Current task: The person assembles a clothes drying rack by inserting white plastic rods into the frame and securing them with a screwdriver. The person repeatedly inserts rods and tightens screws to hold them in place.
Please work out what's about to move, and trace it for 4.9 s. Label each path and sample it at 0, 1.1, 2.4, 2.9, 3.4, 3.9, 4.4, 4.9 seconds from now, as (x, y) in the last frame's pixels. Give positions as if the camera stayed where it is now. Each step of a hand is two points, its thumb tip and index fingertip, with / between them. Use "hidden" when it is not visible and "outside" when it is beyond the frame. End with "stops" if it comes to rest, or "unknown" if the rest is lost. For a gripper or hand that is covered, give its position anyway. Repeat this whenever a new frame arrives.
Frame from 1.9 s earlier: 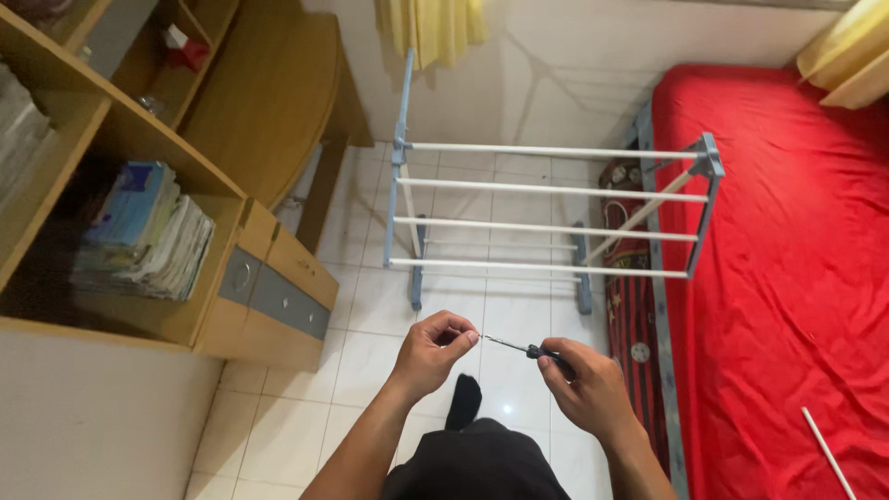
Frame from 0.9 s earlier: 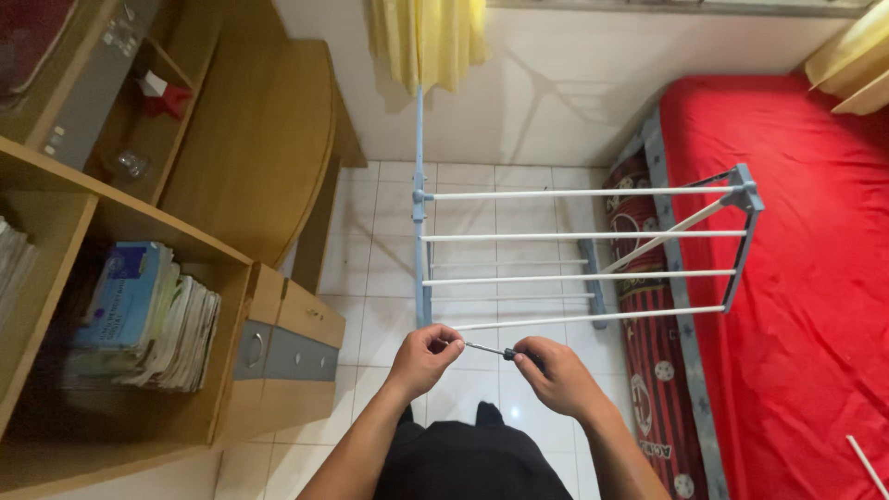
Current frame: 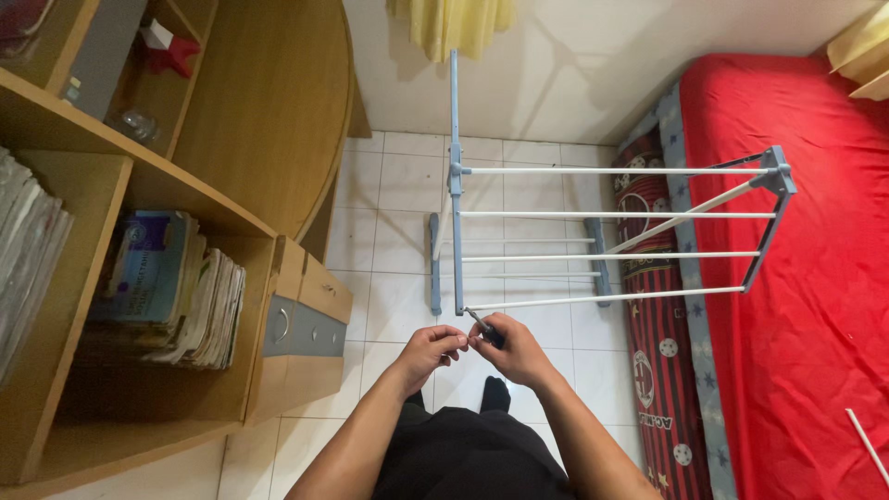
black-handled screwdriver: (488, 331) (498, 315) (503, 307) (502, 308) (499, 323) stops
left hand: (463, 340)/(466, 343) (452, 333)/(448, 337) (457, 336)/(456, 339) (451, 329)/(451, 330) (460, 345)/(456, 347) (463, 349)/(460, 349) (462, 359)/(459, 359) (465, 350)/(462, 353)
right hand: (472, 343)/(473, 339) (503, 310)/(497, 306) (495, 316)/(499, 314) (495, 320)/(493, 301) (503, 319)/(501, 316) (492, 322)/(498, 317) stops

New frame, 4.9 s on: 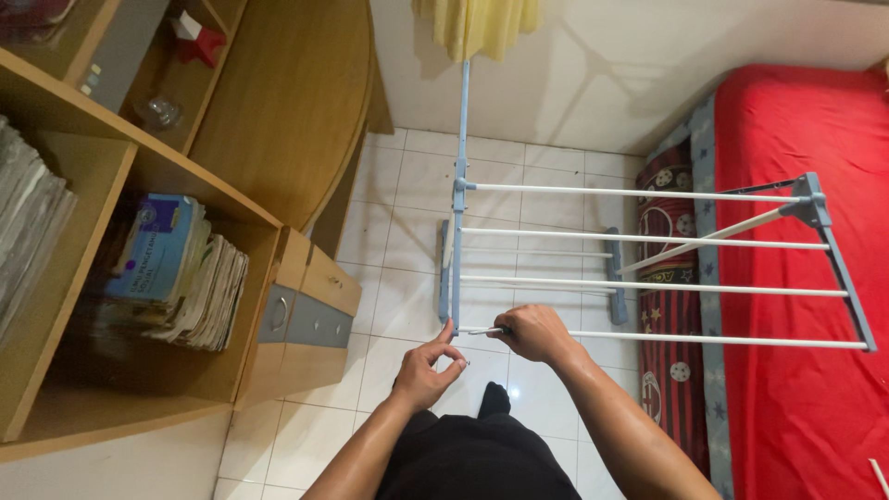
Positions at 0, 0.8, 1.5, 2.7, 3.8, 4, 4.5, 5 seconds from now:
black-handled screwdriver: (497, 331) (511, 332) (538, 364) (830, 431) (839, 433) (849, 438) stops
small metal screw: (467, 362) (463, 355) (497, 358) hidden hidden hidden hidden hidden
left hand: (462, 361)/(458, 363) (458, 355)/(457, 356) (492, 362)/(490, 357) (720, 414)/(713, 409) (683, 381)/(675, 375) (617, 351)/(610, 343) (429, 319)/(429, 312) (456, 318)/(456, 317)
right hand: (488, 335)/(501, 332) (498, 333)/(503, 324) (502, 364)/(501, 361) (796, 417)/(794, 421) (814, 436)/(840, 438) (768, 397)/(786, 390) (514, 333)/(516, 309) (513, 339)/(511, 330)

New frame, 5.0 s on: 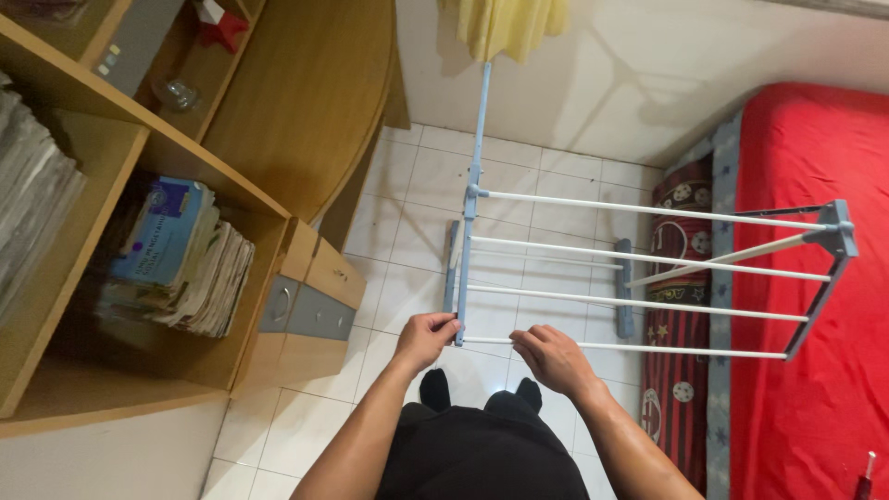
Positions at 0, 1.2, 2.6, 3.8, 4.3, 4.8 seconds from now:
white and blue clothes drying rack: (636, 275) (660, 279) stops
left hand: (459, 322)/(459, 320) (443, 282)/(493, 291) (447, 294)/(498, 295) (459, 297)/(500, 295) stops
right hand: (516, 348)/(515, 339) (528, 359)/(532, 359) (551, 367)/(561, 356) (549, 364)/(567, 368) (551, 369)/(567, 365) (562, 373)/(563, 340)

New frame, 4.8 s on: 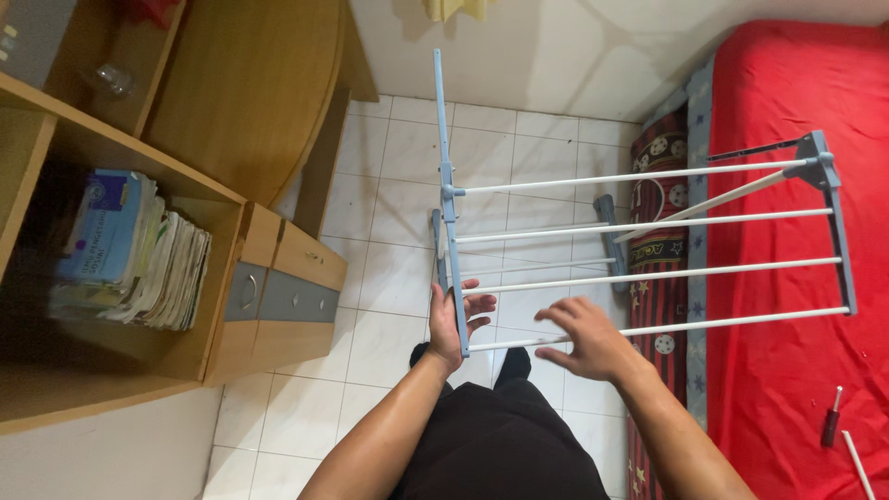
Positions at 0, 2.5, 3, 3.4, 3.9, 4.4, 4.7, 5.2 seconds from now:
white and blue clothes drying rack: (642, 246) (538, 223) (619, 249) stops
right hand: (540, 354)/(540, 320) (782, 391)/(780, 396) (633, 368)/(638, 362) (484, 361)/(485, 355) (479, 339)/(477, 333) (468, 341)/(464, 337) stops

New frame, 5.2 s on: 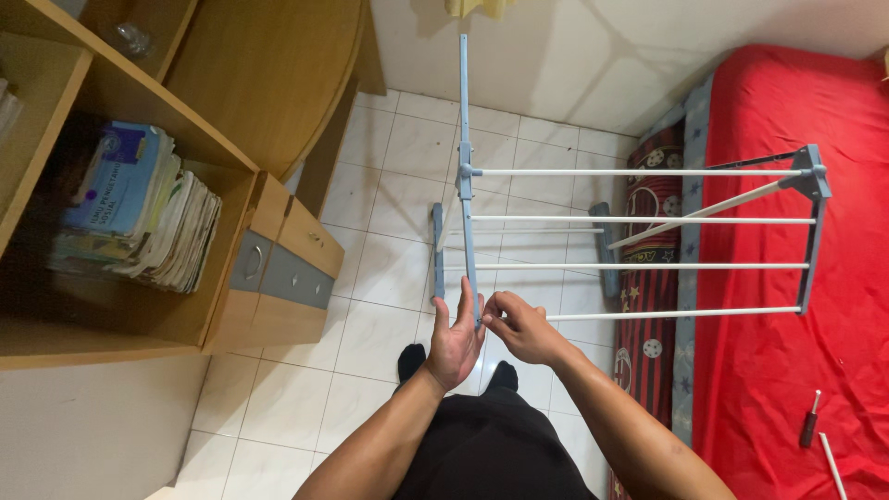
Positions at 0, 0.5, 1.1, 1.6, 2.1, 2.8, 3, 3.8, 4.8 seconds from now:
white and blue clothes drying rack: (636, 240) (634, 244) (642, 244) (638, 243) (638, 241) (637, 244) (637, 244) (635, 244) (613, 248)
left hand: (429, 299)/(470, 279) (429, 289)/(477, 285) (430, 290)/(480, 285) (426, 288)/(487, 284) (426, 287)/(489, 284) (420, 286)/(489, 285) (419, 286)/(488, 286) (418, 285)/(485, 285) (417, 290)/(473, 292)
right hand: (485, 318)/(489, 319) (502, 304)/(507, 297) (490, 306)/(496, 298) (485, 318)/(489, 314) (486, 327)/(493, 323) (486, 331)/(485, 324) (487, 331)/(488, 327) (489, 334)/(485, 329) (720, 385)/(728, 384)

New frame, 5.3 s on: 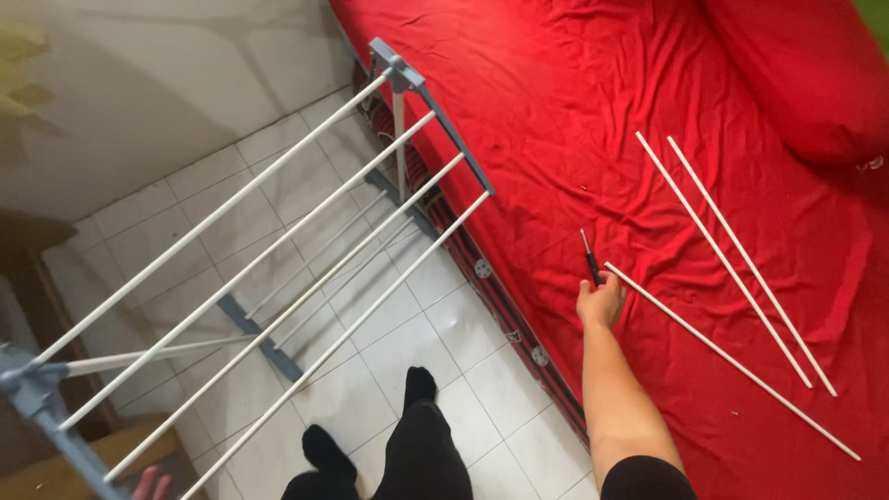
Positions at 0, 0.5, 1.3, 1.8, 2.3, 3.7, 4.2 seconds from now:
black-handled screwdriver: (592, 264) (604, 263) outside outside outside outside outside
white and blue clothes drying rack: (278, 285) (281, 285) (243, 309) (219, 325) (219, 328) (183, 350) (190, 344)
right hand: (583, 280)/(600, 273) (605, 270)/(615, 268) outside outside outside outside outside

